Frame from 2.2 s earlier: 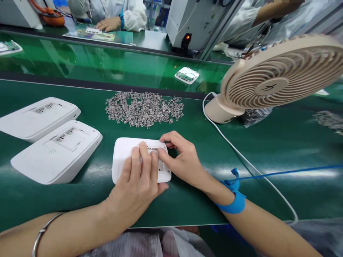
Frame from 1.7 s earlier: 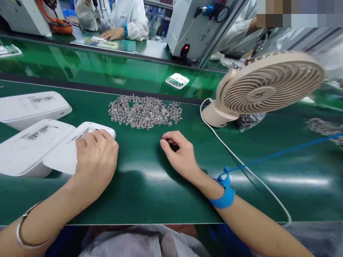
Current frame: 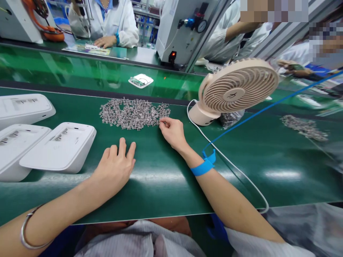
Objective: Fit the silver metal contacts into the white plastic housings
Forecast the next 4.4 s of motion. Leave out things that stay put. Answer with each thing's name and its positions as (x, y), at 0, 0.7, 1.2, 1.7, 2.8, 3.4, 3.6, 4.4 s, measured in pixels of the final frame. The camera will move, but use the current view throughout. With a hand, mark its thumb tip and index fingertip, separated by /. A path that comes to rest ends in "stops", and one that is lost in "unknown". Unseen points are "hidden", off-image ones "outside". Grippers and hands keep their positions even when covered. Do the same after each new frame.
right hand: (162, 123)/(156, 124) (164, 121)/(162, 116) (165, 123)/(164, 124) (161, 124)/(160, 128) (172, 117)/(169, 116) (179, 111)/(179, 110) (177, 109)/(176, 109) (158, 108)/(158, 108)

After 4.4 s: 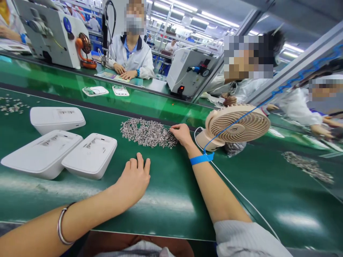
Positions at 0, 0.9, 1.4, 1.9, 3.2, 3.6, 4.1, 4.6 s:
small clump of silver metal contacts: hidden (176, 126) (157, 144) (156, 157) (158, 162) (158, 161) (153, 159) (153, 156)
left hand: (145, 173)/(148, 159) (146, 174)/(148, 159) (152, 153)/(151, 147) (158, 158)/(156, 156) (156, 161)/(157, 162) (159, 163)/(156, 164) (152, 160)/(151, 160) (151, 158)/(151, 157)
right hand: (171, 129)/(170, 129) (176, 122)/(179, 123) (158, 143)/(159, 145) (156, 158)/(155, 159) (158, 165)/(157, 160) (159, 161)/(159, 155) (166, 160)/(168, 158) (155, 158)/(155, 159)

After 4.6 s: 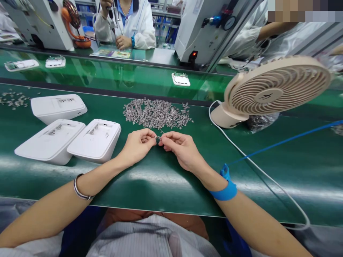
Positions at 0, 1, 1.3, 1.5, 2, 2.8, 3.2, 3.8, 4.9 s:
small clump of silver metal contacts: (158, 138) (163, 137) (161, 138) (162, 136) (163, 137) (166, 137) (163, 136) (166, 141) (165, 144)
left hand: (156, 141)/(157, 140) (164, 143)/(162, 146) (162, 139)/(160, 147) (160, 139)/(156, 146) (159, 137)/(152, 144) (159, 138)/(159, 146) (157, 138)/(157, 145) (163, 145)/(162, 151) (162, 148)/(163, 148)
right hand: (160, 140)/(161, 141) (165, 138)/(163, 142) (167, 139)/(163, 145) (167, 137)/(163, 144) (166, 139)/(164, 145) (173, 138)/(176, 143) (169, 137)/(168, 143) (168, 136)/(167, 141) (164, 144)/(168, 143)

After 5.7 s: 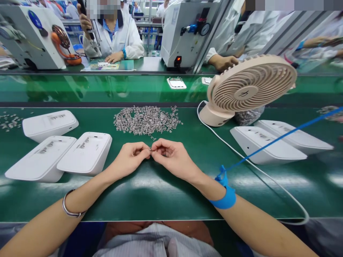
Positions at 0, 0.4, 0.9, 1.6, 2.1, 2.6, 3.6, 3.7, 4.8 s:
white plastic housing: (265, 145) (265, 145) (265, 145) (265, 145) (265, 145) (265, 145) (165, 168) (166, 169) (155, 157)
left hand: (150, 150)/(150, 158) (150, 150)/(150, 154) (155, 151)/(151, 155) (147, 149)/(144, 159) (142, 144)/(141, 155) (141, 138)/(144, 129) (160, 164)/(160, 148) (156, 160)/(158, 146) (172, 179)/(159, 156)
right hand: (152, 154)/(152, 153) (153, 150)/(151, 151) (152, 153)/(154, 149) (151, 151)/(148, 148) (159, 146)/(154, 153) (227, 121)/(245, 112) (187, 129)/(186, 126) (182, 122)/(182, 119) (167, 146)/(163, 150)

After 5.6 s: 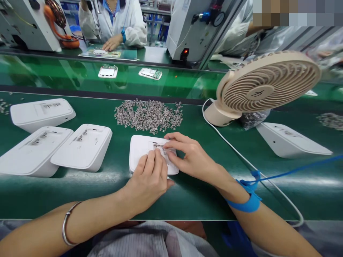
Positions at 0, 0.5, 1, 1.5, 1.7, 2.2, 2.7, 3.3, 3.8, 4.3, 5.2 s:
white plastic housing: (154, 155) (154, 155) (153, 155) (152, 156) (153, 156) (153, 155) (153, 155) (152, 155) (151, 155) (150, 155) (94, 139)
white plastic housing: (292, 141) (292, 141) (292, 141) (292, 141) (292, 141) (292, 141) (292, 141) (292, 141) (292, 141) (292, 141) (282, 141)
silver metal contact: (162, 148) (161, 148) (162, 151) (163, 154) (164, 156) (164, 149) (165, 146) (164, 147) (163, 148) (164, 147) hidden
left hand: (173, 176)/(164, 156) (171, 176)/(163, 155) (174, 175)/(163, 154) (164, 160)/(159, 160) (160, 161)/(159, 164) (173, 170)/(163, 153) (176, 176)/(167, 154) (173, 174)/(167, 156) (173, 174)/(168, 155) (166, 172)/(164, 154) (124, 140)/(120, 130)
right hand: (169, 150)/(163, 150) (168, 150)/(161, 149) (168, 148)/(164, 151) (164, 157)/(163, 163) (165, 157)/(164, 160) (169, 148)/(167, 152) (168, 144)/(164, 150) (171, 152)/(162, 150) (170, 154)/(162, 150) (169, 143)/(167, 140) (275, 146)/(307, 144)

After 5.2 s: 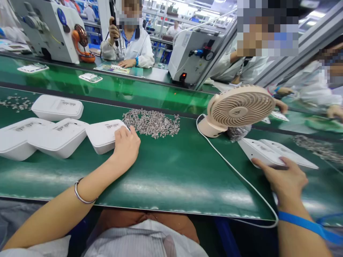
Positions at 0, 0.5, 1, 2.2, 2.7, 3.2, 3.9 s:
white plastic housing: (263, 153) (176, 170) (161, 167) (160, 158) stops
silver metal contact: hidden hidden hidden (167, 133) (172, 148) (170, 149) (168, 152)
left hand: (131, 139)/(128, 131) (148, 147)/(142, 139) (148, 157)/(146, 155) (169, 176)/(165, 159) (171, 178)/(170, 161) stops
right hand: (257, 157)/(281, 157) (192, 190)/(193, 161) (161, 137)/(159, 137) (169, 134)/(166, 136) (176, 148)/(173, 153) (174, 148)/(171, 152) (173, 150)/(170, 155)

